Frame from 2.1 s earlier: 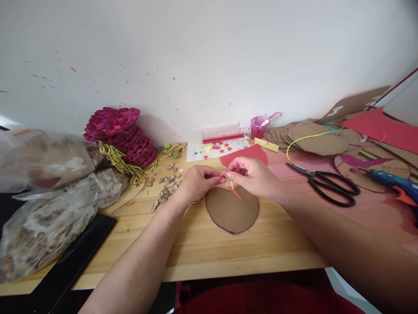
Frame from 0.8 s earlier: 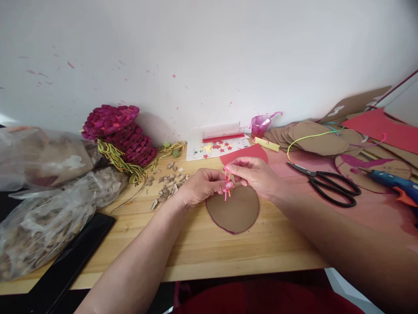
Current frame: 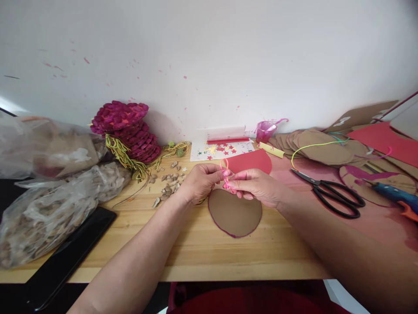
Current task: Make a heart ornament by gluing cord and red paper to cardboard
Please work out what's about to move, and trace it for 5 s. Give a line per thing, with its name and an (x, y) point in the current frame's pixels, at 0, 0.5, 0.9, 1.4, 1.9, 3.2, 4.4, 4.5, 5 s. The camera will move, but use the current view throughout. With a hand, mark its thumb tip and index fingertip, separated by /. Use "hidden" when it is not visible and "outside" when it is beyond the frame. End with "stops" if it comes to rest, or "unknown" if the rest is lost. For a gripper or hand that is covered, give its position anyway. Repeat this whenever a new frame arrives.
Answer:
pink-orange cord: (227, 175) (227, 175) (227, 174) (230, 171) (230, 167) (236, 185) (233, 179) stops
blue hot glue gun: (400, 196) (400, 196) (400, 196) (400, 196) (400, 196) (400, 196) outside outside (299, 224)
left hand: (237, 172)/(229, 179) (236, 172)/(230, 179) (235, 173)/(229, 179) (238, 177)/(233, 176) (236, 174)/(231, 176) (241, 189)/(234, 196) (243, 185)/(233, 186) (242, 185)/(234, 185) (240, 188)/(232, 193)
right hand: (226, 183)/(227, 189) (225, 185)/(227, 191) (224, 187)/(227, 190) (227, 178)/(231, 185) (226, 182)/(228, 187) (236, 163)/(242, 171) outside outside (300, 227)/(298, 227)

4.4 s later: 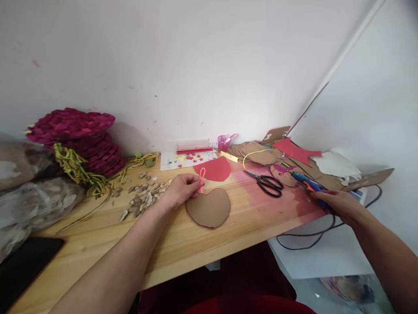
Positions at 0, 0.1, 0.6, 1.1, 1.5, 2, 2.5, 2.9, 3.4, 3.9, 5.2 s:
pink-orange cord: (202, 180) (202, 179) (203, 181) (205, 183) (205, 184) (205, 184) (205, 184) (205, 184) (205, 184) (206, 184) (208, 187)
blue hot glue gun: (313, 187) (316, 185) (241, 192) (227, 187) (226, 187) (224, 186) (224, 186) (223, 186) (222, 186) (223, 187) (227, 188)
left hand: (210, 183)/(202, 186) (209, 183)/(203, 185) (208, 186)/(202, 192) (207, 187)/(202, 194) (207, 188)/(202, 195) (206, 188)/(202, 196) (206, 189)/(202, 195) (206, 189)/(203, 195) (207, 188)/(202, 196) (207, 188)/(203, 195) (209, 190)/(208, 197)
right hand: (308, 190)/(314, 197) (310, 190)/(316, 195) (247, 202)/(248, 206) (231, 201)/(245, 209) (230, 201)/(245, 209) (229, 200)/(245, 206) (229, 200)/(246, 208) (229, 200)/(246, 208) (228, 200)/(245, 209) (229, 201)/(246, 210) (231, 202)/(251, 210)

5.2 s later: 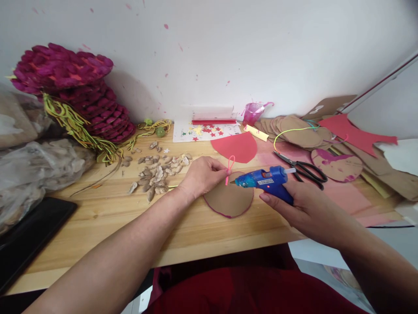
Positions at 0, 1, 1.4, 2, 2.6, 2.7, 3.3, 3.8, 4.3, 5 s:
left hand: (230, 172)/(228, 180) (228, 172)/(227, 175) (226, 171)/(226, 174) (225, 171)/(226, 174) (224, 173)/(227, 175) (225, 172)/(226, 175) (226, 167)/(227, 174) (223, 173)/(226, 174) stops
right hand: (261, 193)/(287, 207) (259, 194)/(273, 205) (259, 191)/(279, 204) (261, 187)/(280, 200) (259, 186)/(279, 198) (258, 187)/(277, 199) (258, 186)/(277, 199) (258, 189)/(280, 201) (256, 191)/(274, 203) (255, 193)/(270, 203)

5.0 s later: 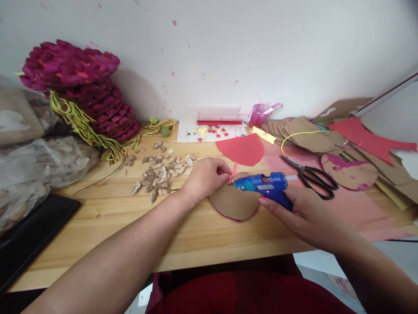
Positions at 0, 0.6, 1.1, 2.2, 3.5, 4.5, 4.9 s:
blue hot glue gun: (268, 184) (271, 184) (271, 181) (271, 176) (269, 185) stops
left hand: (226, 178)/(230, 177) (226, 178)/(232, 178) (226, 177)/(230, 179) (222, 178)/(232, 176) (222, 177)/(238, 169) (222, 180)/(241, 162) (222, 180)/(242, 163)
right hand: (262, 200)/(277, 210) (264, 198)/(284, 211) (264, 195)/(283, 207) (264, 184)/(279, 199) (270, 184)/(271, 202) (271, 180)/(276, 203) (270, 179)/(277, 204)

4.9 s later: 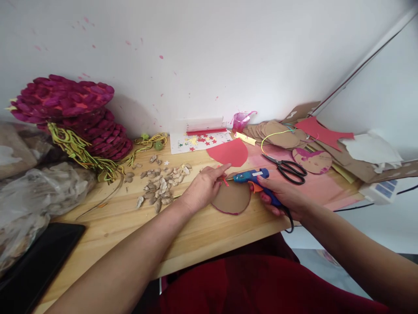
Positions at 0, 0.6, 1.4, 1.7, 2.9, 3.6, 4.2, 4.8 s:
left hand: (217, 182)/(231, 165) (218, 185)/(229, 164) (219, 187)/(226, 170) (220, 187)/(228, 171) (220, 187)/(226, 171) (220, 187)/(226, 179) stops
right hand: (255, 175)/(263, 195) (252, 176)/(260, 193) (256, 181)/(268, 201) (258, 181)/(264, 196) (253, 176)/(264, 193) (258, 182)/(264, 195) (252, 174)/(258, 184) (252, 176)/(255, 185)

